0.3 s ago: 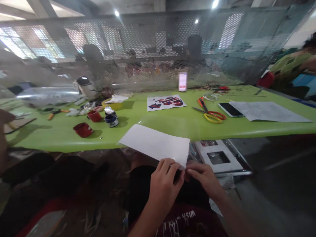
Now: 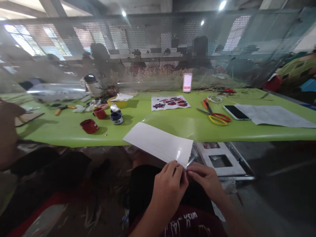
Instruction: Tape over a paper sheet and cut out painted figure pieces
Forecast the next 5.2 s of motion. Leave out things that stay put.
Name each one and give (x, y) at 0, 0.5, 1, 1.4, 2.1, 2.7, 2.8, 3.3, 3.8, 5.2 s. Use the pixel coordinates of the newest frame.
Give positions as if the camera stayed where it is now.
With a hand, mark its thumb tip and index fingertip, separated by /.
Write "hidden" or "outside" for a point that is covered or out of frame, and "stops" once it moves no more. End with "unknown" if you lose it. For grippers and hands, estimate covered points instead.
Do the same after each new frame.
clear plastic sheet with white tape strips: (161, 142) (160, 142) (160, 143) (160, 142) (158, 141) (157, 142) (157, 142) (157, 143) (156, 144) (154, 145)
left hand: (182, 171)/(186, 170) (182, 170)/(185, 171) (182, 170)/(186, 172) (185, 167)/(193, 166) (189, 169)/(191, 165) (188, 166)/(189, 166) (188, 168)/(190, 167) (188, 165)/(190, 166) (188, 166)/(190, 168) (187, 175)/(188, 181)
right hand: (187, 172)/(185, 174) (189, 172)/(186, 173) (189, 172)/(187, 174) (192, 170)/(189, 168) (190, 164)/(189, 167) (190, 166)/(189, 169) (190, 165)/(189, 169) (190, 166)/(189, 170) (190, 166)/(189, 170) (189, 165)/(190, 164)

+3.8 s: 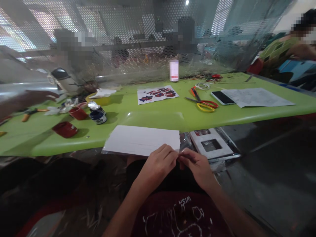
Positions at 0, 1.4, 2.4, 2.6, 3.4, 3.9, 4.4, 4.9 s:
clear plastic sheet with white tape strips: (144, 138) (142, 140) (139, 142) (139, 142) (146, 136) (156, 130) stops
left hand: (177, 156)/(180, 158) (177, 165)/(179, 170) (175, 153)/(176, 162) (174, 152)/(176, 161) (171, 157)/(172, 163) (161, 161)/(163, 155) (157, 162)/(160, 156) (157, 162)/(161, 156)
right hand: (179, 156)/(179, 160) (179, 155)/(180, 154) (177, 156)/(177, 156) (178, 156)/(178, 156) (174, 161)/(175, 162) (166, 161)/(164, 163) (162, 161)/(159, 161) (162, 161)/(159, 161)

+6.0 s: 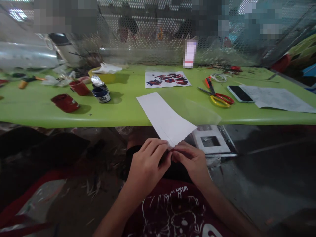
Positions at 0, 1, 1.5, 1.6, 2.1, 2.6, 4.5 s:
clear plastic sheet with white tape strips: (166, 117) (150, 126) (147, 124) (146, 124) (147, 121) (146, 121) (158, 121)
right hand: (172, 152)/(170, 151) (190, 148)/(190, 149) (182, 149)/(182, 149) (181, 150)/(180, 151) (179, 152)/(175, 154) (177, 152)/(173, 154) (190, 147)/(186, 148)

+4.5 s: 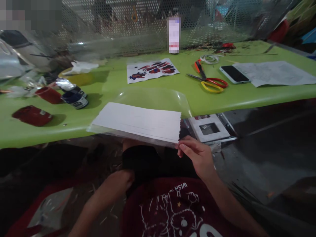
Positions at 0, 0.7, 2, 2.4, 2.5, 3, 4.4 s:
clear plastic sheet with white tape strips: (141, 120) (139, 120) (138, 121) (135, 120) (133, 121) (127, 121) (127, 121)
left hand: (139, 178)/(139, 181) (167, 149)/(171, 150) unknown
right hand: (181, 144)/(177, 147) (174, 151)/(167, 151) (185, 140)/(183, 140) (179, 141)/(177, 138) (178, 142)/(176, 138) (171, 146)/(166, 145) (169, 148)/(164, 146)

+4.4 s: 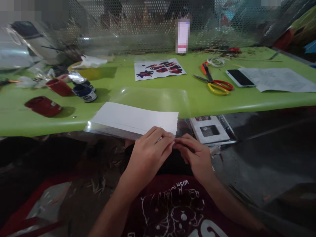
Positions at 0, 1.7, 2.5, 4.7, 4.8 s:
right hand: (176, 144)/(172, 142) (180, 142)/(177, 135) (175, 145)/(169, 142) (184, 134)/(180, 135) (181, 134)/(178, 136)

